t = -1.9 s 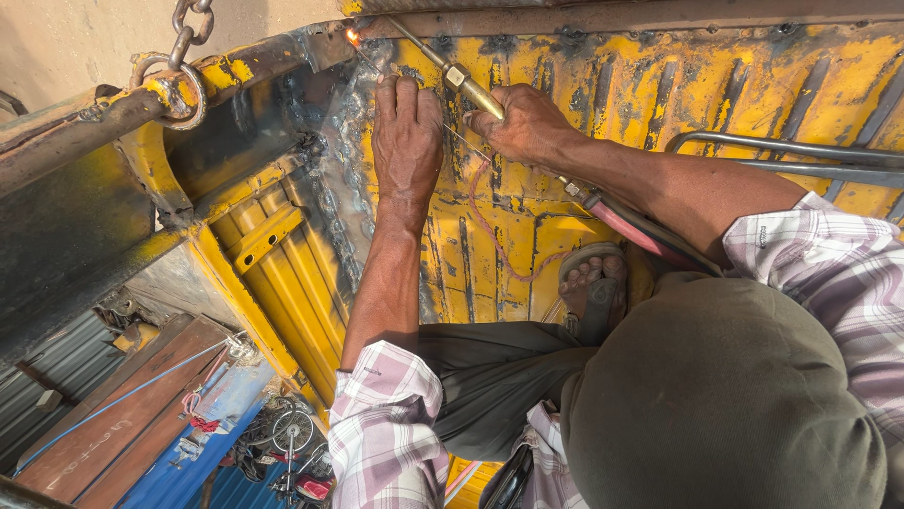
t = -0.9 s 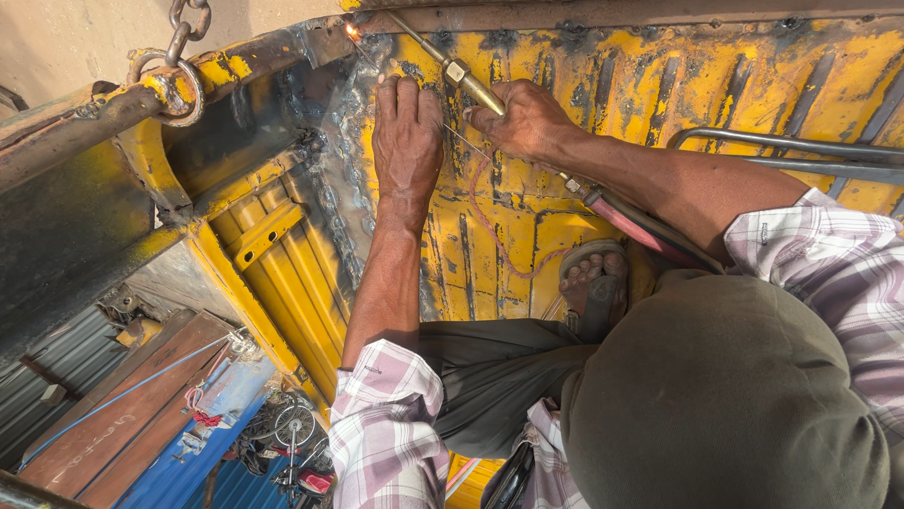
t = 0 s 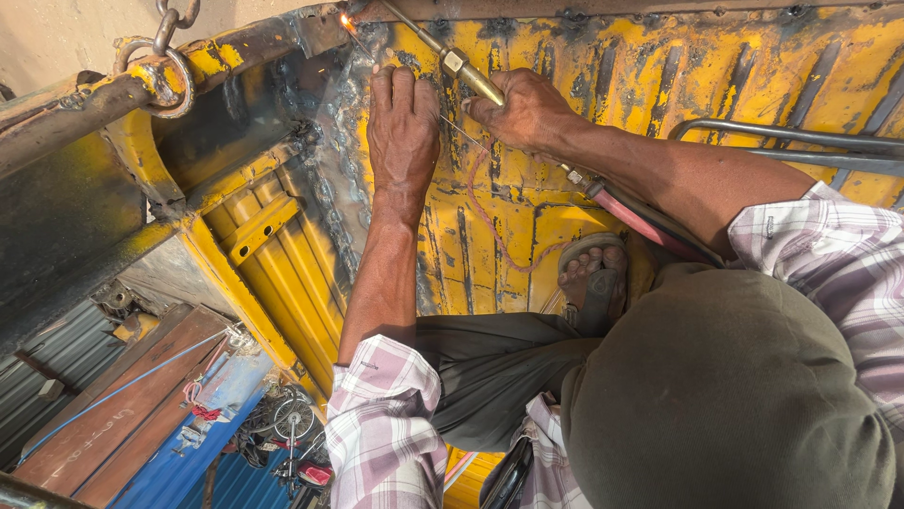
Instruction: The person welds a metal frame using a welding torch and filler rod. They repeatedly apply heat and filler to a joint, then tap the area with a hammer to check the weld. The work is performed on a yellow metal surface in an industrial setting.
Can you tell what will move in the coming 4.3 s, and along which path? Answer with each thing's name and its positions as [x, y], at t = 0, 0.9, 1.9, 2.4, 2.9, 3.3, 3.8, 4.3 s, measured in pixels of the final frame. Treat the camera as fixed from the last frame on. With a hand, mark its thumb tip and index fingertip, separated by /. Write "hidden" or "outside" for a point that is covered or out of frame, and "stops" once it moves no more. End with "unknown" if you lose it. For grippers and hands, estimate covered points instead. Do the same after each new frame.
brass welding torch: [480, 85] [482, 86] [487, 86] [483, 91] [484, 88] [481, 87] [490, 170] [434, 283]
thin filler rod: [446, 122] [445, 119] [365, 64] [357, 82] [357, 76] [427, 142] [354, 228] hidden
left hand: [420, 102]/[422, 91] [418, 103]/[421, 92] [397, 114]/[405, 101] [391, 136]/[399, 117] [398, 130]/[402, 116] [408, 118]/[408, 110] [389, 227]/[404, 215] [405, 264]/[414, 273]
right hand: [467, 108]/[484, 118] [468, 111]/[483, 119] [474, 105]/[481, 105] [470, 110]/[483, 122] [473, 106]/[480, 115] [471, 110]/[483, 121] [491, 204]/[497, 176] [432, 243]/[442, 180]

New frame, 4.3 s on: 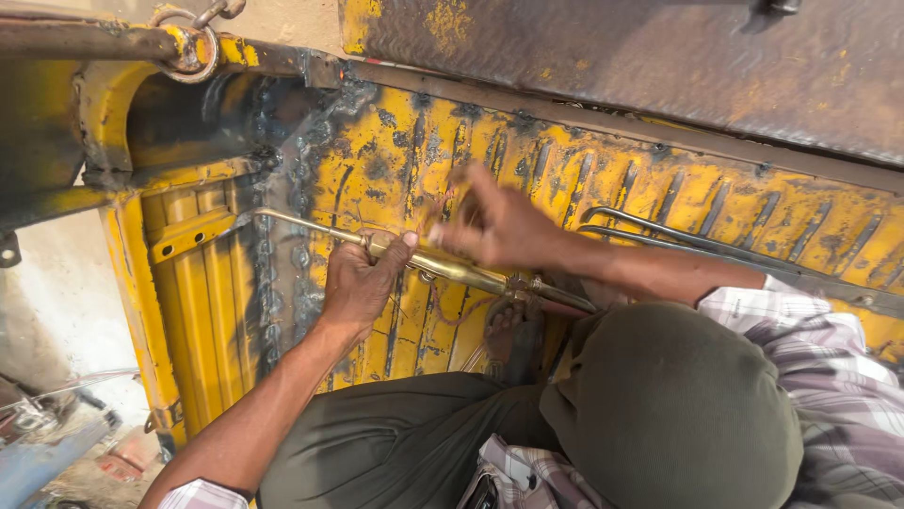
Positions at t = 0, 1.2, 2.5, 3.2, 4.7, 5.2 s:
brass welding torch: [435, 266] [421, 316] [422, 327] [415, 325] [426, 321] [424, 319]
steel hammer: hidden [419, 136] [384, 126] [366, 134] [460, 87] [449, 103]
left hand: [416, 240]/[414, 258] [384, 314]/[389, 321] [388, 320]/[390, 326] [387, 321]/[390, 325] stops
right hand: [453, 218]/[469, 171] [380, 137]/[396, 109] [350, 122]/[372, 78] [354, 132]/[378, 94] [430, 82]/[440, 78] [449, 91]/[460, 90]

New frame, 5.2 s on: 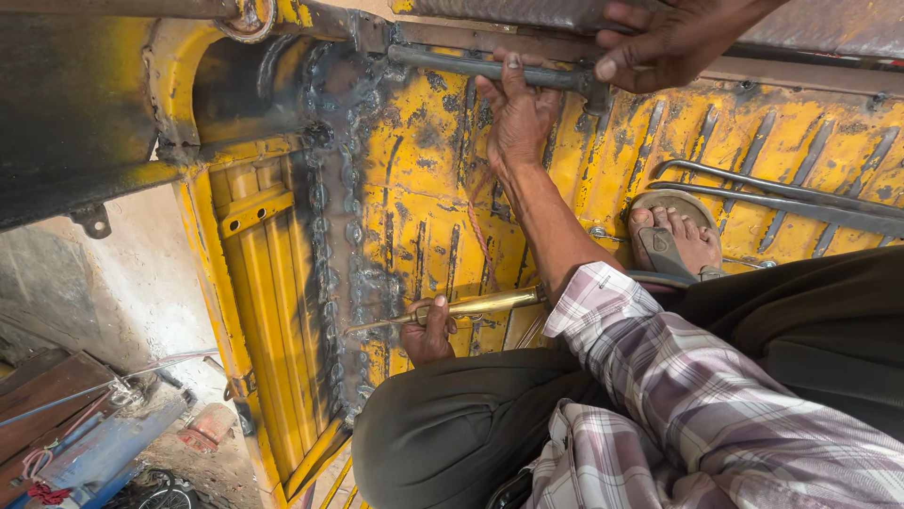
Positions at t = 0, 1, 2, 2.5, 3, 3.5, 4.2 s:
brass welding torch: [480, 303] [483, 298] [630, 159] [568, 107] [527, 104] [519, 104] [520, 101]
thin filler rod: hidden hidden hidden [399, 54] [421, 65] [425, 46] [427, 42]
steel hammer: [506, 72] [498, 52] [512, 47] stops
left hand: [440, 301]/[440, 305] [440, 290]/[440, 292] [395, 171]/[404, 158] [386, 100]/[378, 94] [418, 72]/[417, 75] [418, 67]/[417, 65] [418, 68]/[416, 67]
right hand: [515, 58]/[526, 56] [500, 32]/[511, 28] [620, 184]/[629, 176] [563, 124]/[565, 137] [515, 121]/[524, 138] [507, 128]/[521, 145] [508, 123]/[519, 137]

